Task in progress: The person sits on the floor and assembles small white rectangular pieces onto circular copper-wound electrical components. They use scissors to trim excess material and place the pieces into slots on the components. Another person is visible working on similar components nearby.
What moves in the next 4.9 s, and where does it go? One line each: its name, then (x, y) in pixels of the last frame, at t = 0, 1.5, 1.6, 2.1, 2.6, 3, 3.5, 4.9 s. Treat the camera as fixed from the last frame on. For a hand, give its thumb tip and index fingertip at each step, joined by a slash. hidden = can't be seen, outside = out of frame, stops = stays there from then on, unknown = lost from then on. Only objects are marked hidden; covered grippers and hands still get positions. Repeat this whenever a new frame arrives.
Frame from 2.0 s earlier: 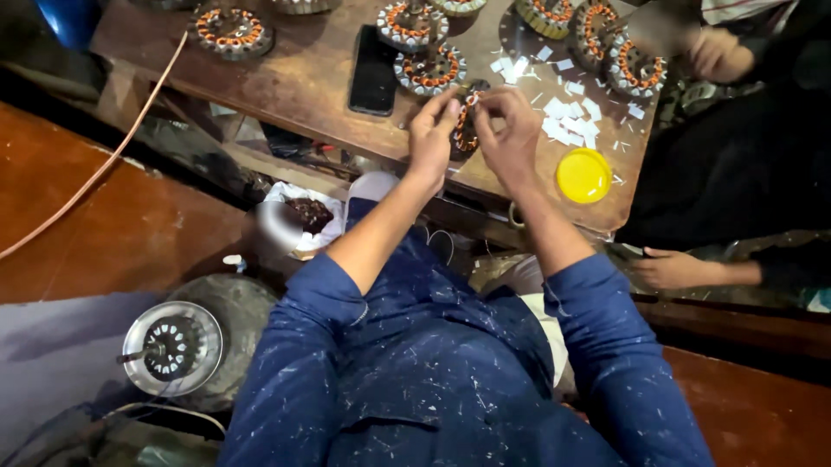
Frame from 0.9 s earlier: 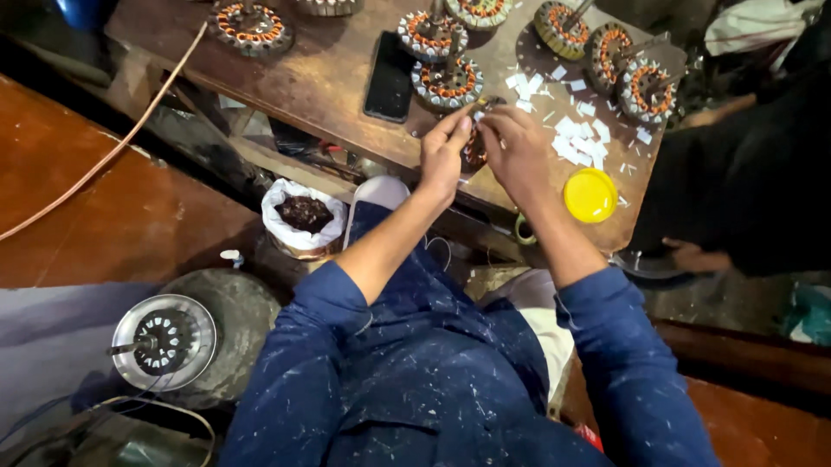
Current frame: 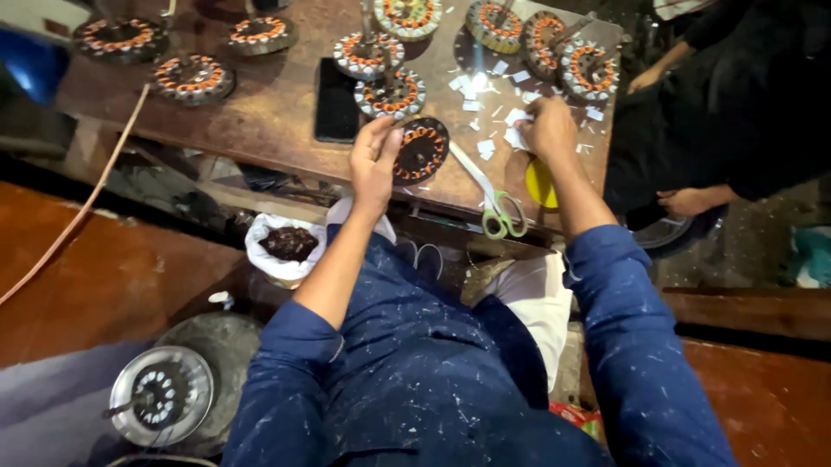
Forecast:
green-handled scissors: (488, 191) (488, 200) (488, 203) (497, 255) (510, 257) (544, 270) (503, 275) (539, 275)
small white paper piece: hidden (450, 195) (450, 198) (477, 211) (474, 203) (471, 198) hidden hidden
small white paper piece: hidden (512, 164) (512, 164) (512, 164) (512, 164) (516, 172) (508, 218) hidden
left hand: (395, 130)/(395, 118) (451, 202)/(454, 188) (453, 200)/(456, 188) (478, 214)/(481, 204) (480, 194)/(481, 181) (503, 169)/(503, 160) (493, 217)/(495, 210) (507, 175)/(513, 164)
right hand: (518, 123)/(531, 110) (493, 228)/(503, 203) (494, 226)/(501, 205) (456, 286)/(485, 232) (471, 265)/(497, 232) (502, 289)/(524, 259) (463, 295)/(492, 246) (495, 289)/(525, 259)

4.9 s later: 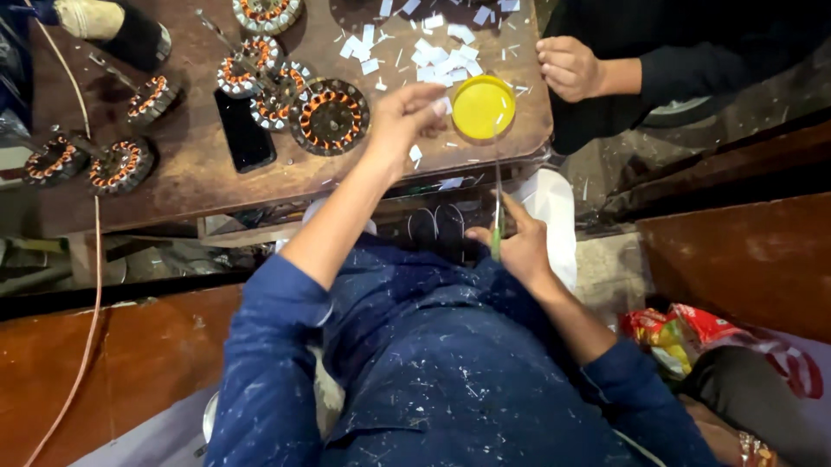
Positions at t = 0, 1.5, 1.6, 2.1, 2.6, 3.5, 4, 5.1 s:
green-handled scissors: (497, 205) (487, 200) (468, 218) (439, 214) (474, 202) (442, 202) (513, 188) (458, 206)
small white paper piece: hidden (439, 121) (431, 147) (425, 168) (407, 153) hidden hidden hidden
left hand: (437, 112)/(440, 98) (434, 125)/(437, 108) (424, 151)/(426, 134) (417, 172)/(419, 159) (405, 151)/(404, 133) (420, 162)/(422, 149) (454, 84)/(455, 72) (434, 163)/(440, 151)
right hand: (470, 232)/(494, 190) (463, 242)/(485, 199) (445, 253)/(463, 202) (422, 251)/(431, 188) (452, 231)/(467, 189) (422, 235)/(434, 183) (481, 219)/(507, 180) (437, 234)/(449, 184)

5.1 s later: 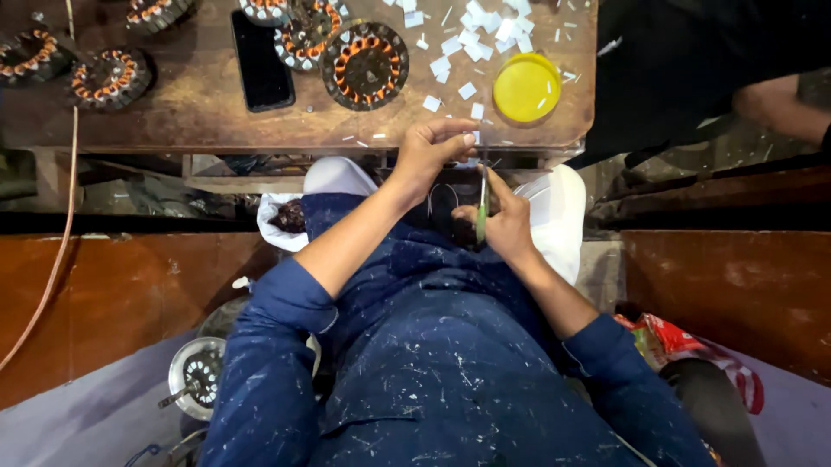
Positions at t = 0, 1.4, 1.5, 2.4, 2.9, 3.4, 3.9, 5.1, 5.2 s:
green-handled scissors: (483, 188) (523, 193) (522, 190) (526, 195) (470, 197) (475, 189) (546, 192) (495, 180) (520, 182)
left hand: (470, 140)/(476, 128) (474, 66)/(486, 47) (477, 69)/(489, 49) (492, 84)/(499, 64) (455, 143)/(459, 129) (464, 143)/(469, 132) (494, 61)/(495, 48) (467, 119)/(468, 107) (471, 95)/(471, 83)
right hand: (456, 212)/(479, 164) (490, 217)/(518, 180) (488, 219)/(514, 182) (491, 219)/(519, 183) (442, 228)/(464, 171) (446, 217)/(471, 169) (512, 209)/(542, 171) (463, 201)/(490, 160) (484, 201)/(512, 163)

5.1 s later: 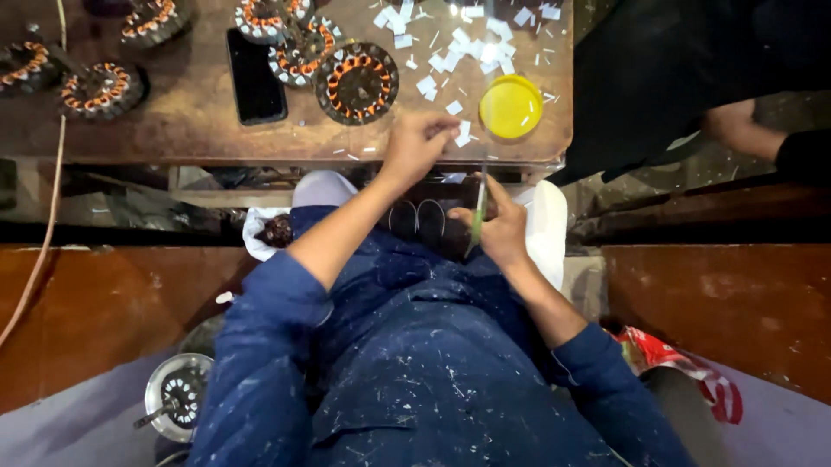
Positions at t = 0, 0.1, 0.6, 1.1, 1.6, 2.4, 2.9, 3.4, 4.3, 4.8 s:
green-handled scissors: (482, 192) (506, 194) (547, 210) (505, 199) (465, 198) (549, 188) (550, 200) (537, 145) (486, 201) (480, 194)
small white paper piece: hidden hidden hidden (466, 99) (453, 143) hidden hidden hidden hidden hidden
small white paper piece: hidden hidden hidden hidden hidden hidden hidden (473, 140) (447, 142) (469, 147)
left hand: (454, 133)/(455, 122) (459, 111)/(458, 99) (506, 56)/(509, 55) (458, 105)/(466, 88) (450, 145)/(454, 131) (504, 68)/(508, 51) (506, 56)/(506, 52) (474, 142)/(477, 150) (445, 145)/(451, 130) (468, 149)/(473, 137)
right hand: (451, 212)/(477, 173) (471, 212)/(498, 176) (517, 220)/(548, 190) (474, 222)/(501, 188) (436, 227)/(461, 171) (512, 206)/(542, 174) (515, 213)/(547, 184) (490, 180)/(524, 130) (463, 233)/(478, 185) (455, 231)/(476, 170)

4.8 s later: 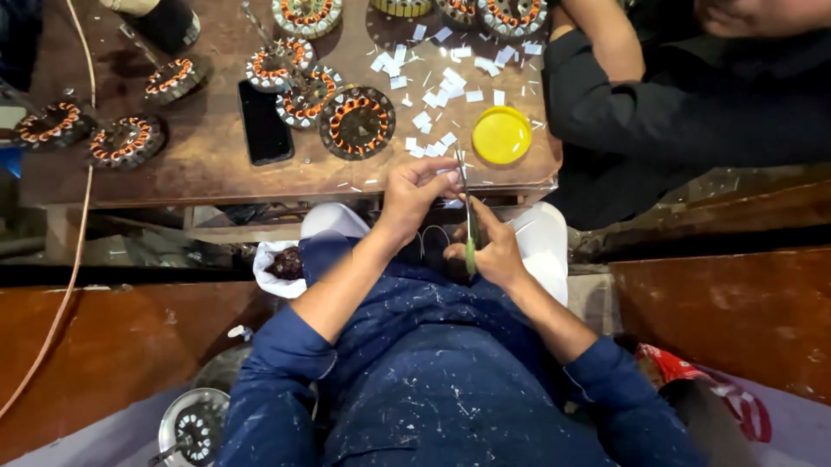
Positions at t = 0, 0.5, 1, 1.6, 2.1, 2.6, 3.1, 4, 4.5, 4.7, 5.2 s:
green-handled scissors: (467, 218) (496, 206) (469, 221) (492, 206) (523, 227) (472, 223) (468, 226) (541, 225) (518, 228) (486, 220) (458, 220)
small white paper piece: hidden (434, 143) (460, 161) hidden hidden hidden hidden hidden hidden hidden hidden
small white paper piece: hidden hidden hidden hidden hidden hidden hidden hidden (493, 110) (468, 157) (447, 175)
left hand: (452, 176)/(456, 165) (436, 146)/(440, 133) (450, 162)/(453, 150) (456, 144)/(451, 139) (482, 94)/(484, 83) (453, 168)/(458, 154) (453, 180)/(458, 168) (504, 89)/(510, 79) (492, 111)/(495, 100) (465, 159)/(468, 149) (440, 180)/(442, 171)
right hand: (446, 254)/(463, 195) (470, 234)/(492, 194) (446, 249)/(463, 199) (466, 230)/(485, 192) (496, 246)/(515, 214) (448, 259)/(469, 205) (444, 255)/(465, 196) (508, 238)/(538, 202) (488, 247)/(513, 209) (461, 252)/(483, 203) (434, 251)/(457, 199)

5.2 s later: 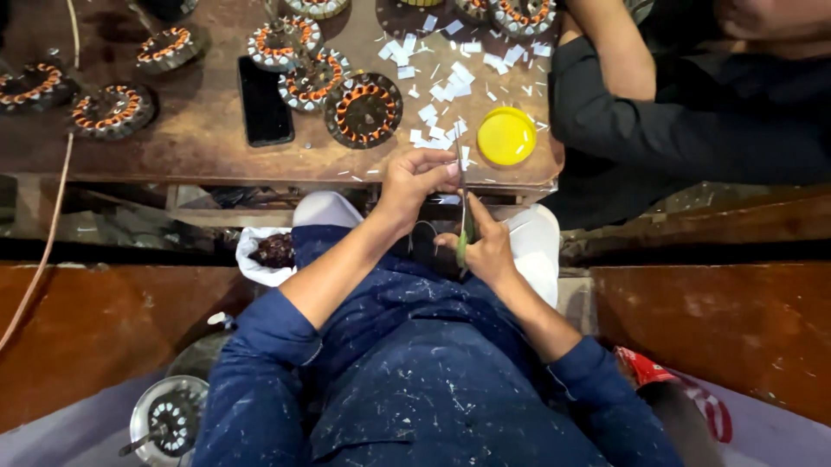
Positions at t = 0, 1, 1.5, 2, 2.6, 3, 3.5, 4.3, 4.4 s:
green-handled scissors: (464, 211) (535, 227) (534, 230) (532, 232) (534, 232) (474, 221) (474, 220) (525, 99) (536, 101)
small white paper piece: hidden hidden hidden hidden (523, 100) (465, 160) (462, 173) (458, 186) (449, 196)
left hand: (451, 170)/(453, 160) (483, 72)/(473, 54) (502, 61)/(499, 55) (480, 72)/(483, 62) (517, 101)/(524, 90) (458, 165)/(463, 154) (460, 175)/(464, 165) (450, 189)/(454, 180) (447, 198)/(449, 190)
right hand: (438, 241)/(464, 190) (507, 241)/(534, 206) (503, 246)/(528, 212) (501, 249)/(526, 214) (503, 249)/(527, 217) (448, 253)/(472, 198) (447, 247)/(469, 191) (540, 145)/(544, 120) (540, 130)/(547, 115)

